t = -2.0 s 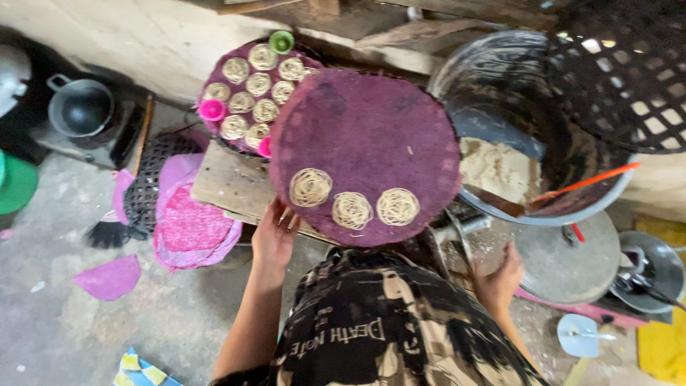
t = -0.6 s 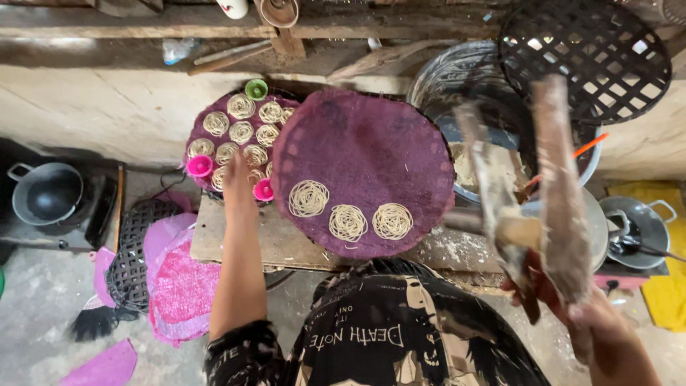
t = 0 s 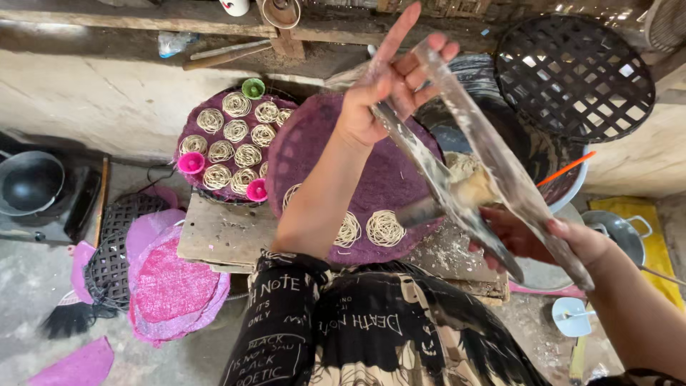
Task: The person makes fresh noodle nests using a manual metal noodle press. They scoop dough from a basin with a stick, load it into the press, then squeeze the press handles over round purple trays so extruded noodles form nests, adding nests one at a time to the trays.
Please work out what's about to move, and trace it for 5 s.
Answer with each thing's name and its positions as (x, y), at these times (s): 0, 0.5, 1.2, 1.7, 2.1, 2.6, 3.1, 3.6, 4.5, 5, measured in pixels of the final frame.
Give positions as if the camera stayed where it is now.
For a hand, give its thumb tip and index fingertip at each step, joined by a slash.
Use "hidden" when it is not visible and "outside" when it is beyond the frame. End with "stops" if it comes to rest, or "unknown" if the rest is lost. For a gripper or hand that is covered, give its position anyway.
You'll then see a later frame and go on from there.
noodle press barrel with wooden handles: (448, 195) (428, 189) (422, 186) (440, 182) (401, 178) (392, 168) (378, 171) (397, 180) (349, 153) (342, 152)
wooden noodle press plunger: (504, 177) (465, 179) (451, 177) (473, 183) (437, 167) (412, 153) (398, 159) (423, 172) (365, 137) (355, 138)
left hand: (379, 83)/(413, 13) (342, 71)/(383, 56) (320, 49)/(374, 27) (356, 54)/(406, 37) (298, 53)/(349, 26) (275, 65)/(317, 36) (252, 58)/(297, 30) (295, 78)/(334, 55) (214, 54)/(252, 21) (201, 59)/(237, 24)
right hand: (555, 225)/(475, 214) (495, 211)/(470, 229) (486, 234)/(470, 225) (513, 232)/(487, 220) (476, 204)/(448, 218) (460, 185)/(458, 202) (445, 198)/(444, 201) (474, 205)/(462, 217) (414, 160)/(417, 177) (400, 164)/(402, 171)

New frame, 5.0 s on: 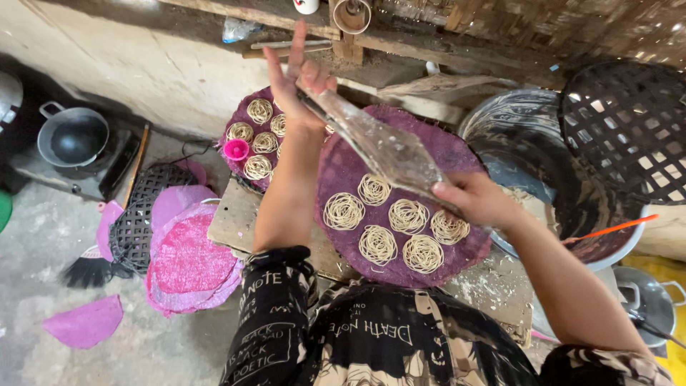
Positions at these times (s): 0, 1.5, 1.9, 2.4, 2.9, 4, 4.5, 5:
noodle press barrel with wooden handles: (382, 166) (366, 144) (374, 147) (368, 170) (417, 123) (194, 298) (221, 277) (399, 181)
wooden noodle press plunger: (397, 153) (377, 129) (383, 133) (378, 159) (434, 108) (201, 293) (228, 269) (413, 174)
left hand: (262, 52)/(303, 23) (232, 35)/(268, 3) (240, 46)/(272, 18) (258, 79)/(289, 69) (311, 62)/(345, 37) (226, 279)/(200, 265) (254, 253)/(234, 234) (389, 200)/(384, 185)
right hand: (437, 188)/(437, 195) (425, 151)/(427, 172) (429, 154)/(431, 160) (420, 181)/(421, 199) (475, 160)/(454, 178) (374, 186)/(363, 176) (378, 172)/(373, 156) (391, 145)/(408, 100)

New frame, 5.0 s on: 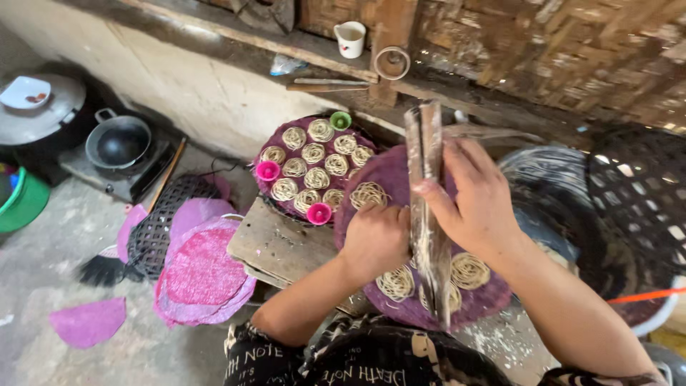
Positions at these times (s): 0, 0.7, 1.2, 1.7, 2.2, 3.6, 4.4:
noodle press barrel with wooden handles: (418, 220) (355, 232) (255, 259) (158, 308) (168, 302) (172, 272) (154, 288)
wooden noodle press plunger: (435, 214) outside (397, 207) (255, 237) (264, 232) (271, 240) (258, 259)
large round purple tray: (427, 236) (427, 236) (427, 236) (427, 236) (427, 236) (419, 245) (412, 249)
left hand: (406, 237)/(404, 221) (383, 249)/(384, 235) (276, 254)/(285, 235) (157, 313)/(173, 295) (172, 300)/(189, 285) (169, 279)/(190, 268) (159, 297)/(175, 286)
right hand: (416, 183)/(437, 143) (674, 256)/outside (470, 233)/(475, 197) (413, 196)/(403, 192) (437, 191)/(427, 182) (454, 325)/(445, 324) (457, 337)/(457, 322)

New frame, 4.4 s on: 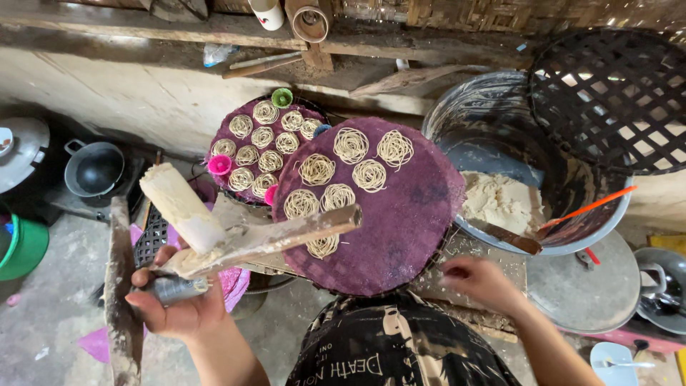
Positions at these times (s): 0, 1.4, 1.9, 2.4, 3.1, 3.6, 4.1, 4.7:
noodle press barrel with wooden handles: (126, 295) (114, 252) (120, 278) (165, 256) (465, 207) (474, 189) (486, 192) (474, 173)
wooden noodle press plunger: (225, 249) (251, 239) (261, 252) (309, 251) (452, 245) (463, 231) (481, 242) (468, 229)
flat wooden dough stick: (504, 236) (538, 193) (502, 200) (554, 230) (625, 256) (656, 297) (637, 252) (667, 238)
left hand: (134, 302)/(146, 289) (147, 267)/(151, 263) (161, 289)/(160, 284) (203, 274)/(193, 245) (462, 215)/(470, 189) (468, 194)/(465, 172) (478, 200)/(484, 180) (468, 182)/(463, 165)
right hand: (444, 281)/(444, 267) (530, 213)/(523, 204) (495, 217)/(484, 208) (550, 236)/(537, 228) (653, 264)/(634, 235) (590, 237)/(561, 208) (631, 235)/(651, 231) outside

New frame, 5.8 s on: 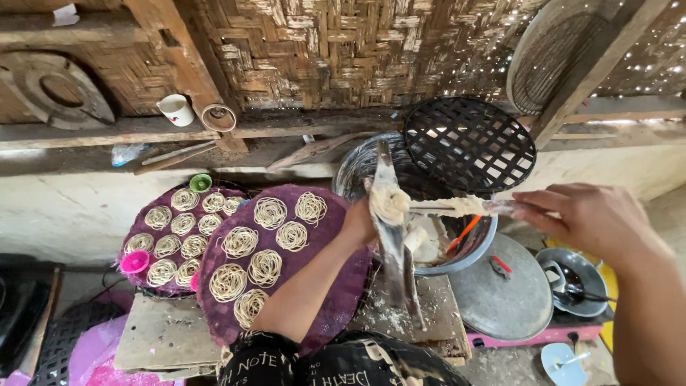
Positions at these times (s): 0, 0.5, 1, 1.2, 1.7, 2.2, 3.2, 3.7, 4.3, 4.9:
noodle press barrel with wooden handles: (389, 209) (396, 220) (399, 202) (386, 194) (404, 188) (413, 195) (454, 225) (471, 237) (478, 230) (362, 230)
wooden noodle press plunger: (405, 261) (406, 268) (412, 251) (411, 234) (413, 242) (419, 254) (443, 284) (456, 302) (463, 297) (397, 284)
flat wooden dough stick: (488, 207) (430, 224) (443, 226) (461, 209) (459, 195) (469, 219) (503, 182) (496, 177) (511, 172) (468, 223)
left hand: (393, 217)/(384, 200) (395, 227)/(385, 209) (398, 206)/(386, 188) (390, 197)/(381, 182) (403, 203)/(392, 186) (423, 198)/(417, 191) (451, 226)/(444, 220) (463, 257)/(456, 246) (471, 263)/(470, 261) (381, 237)/(387, 221)
right hand: (521, 218)/(521, 200) (469, 237)/(445, 214) (456, 243)/(457, 232) (485, 228)/(493, 219) (476, 216)/(484, 208) (486, 242)/(487, 234) (530, 185)/(536, 166) (533, 176)/(542, 159) (544, 171)/(557, 156) (481, 222)/(495, 219)

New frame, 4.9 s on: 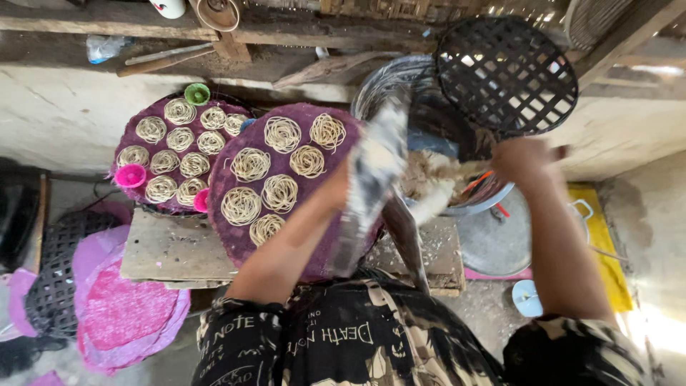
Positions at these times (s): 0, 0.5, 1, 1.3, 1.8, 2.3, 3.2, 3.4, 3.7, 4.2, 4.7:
noodle press barrel with wooden handles: (375, 166) (251, 103) (249, 225) (313, 191) (350, 179) (374, 232) (384, 218) (370, 208) (374, 214) (381, 231) (359, 181)
wooden noodle press plunger: (405, 223) (400, 184) (474, 170) (403, 174) (384, 163) (464, 177) (426, 195) (411, 189) (418, 202) (416, 218) (394, 167)
large round purple tray: (292, 193) (292, 193) (313, 183) (300, 185) stops
left hand: (395, 175)/(403, 159) (325, 137)/(320, 104) (283, 250)/(296, 193) (336, 211)/(335, 171) (361, 199)/(366, 155) (293, 180)/(314, 32) (282, 137)/(311, 121) (250, 122)/(284, 106) (257, 140)/(286, 132) (281, 152)/(304, 151) (250, 73)/(291, 46)
right hand: (490, 167)/(505, 165) (480, 192)/(377, 205) (504, 208)/(435, 165) (394, 232)/(423, 131) (390, 233)/(403, 156) (508, 233)/(422, 258) (496, 236)/(450, 220) (490, 243)/(443, 221) (497, 257)/(455, 235) (487, 261)/(454, 245) (443, 201)/(415, 196)

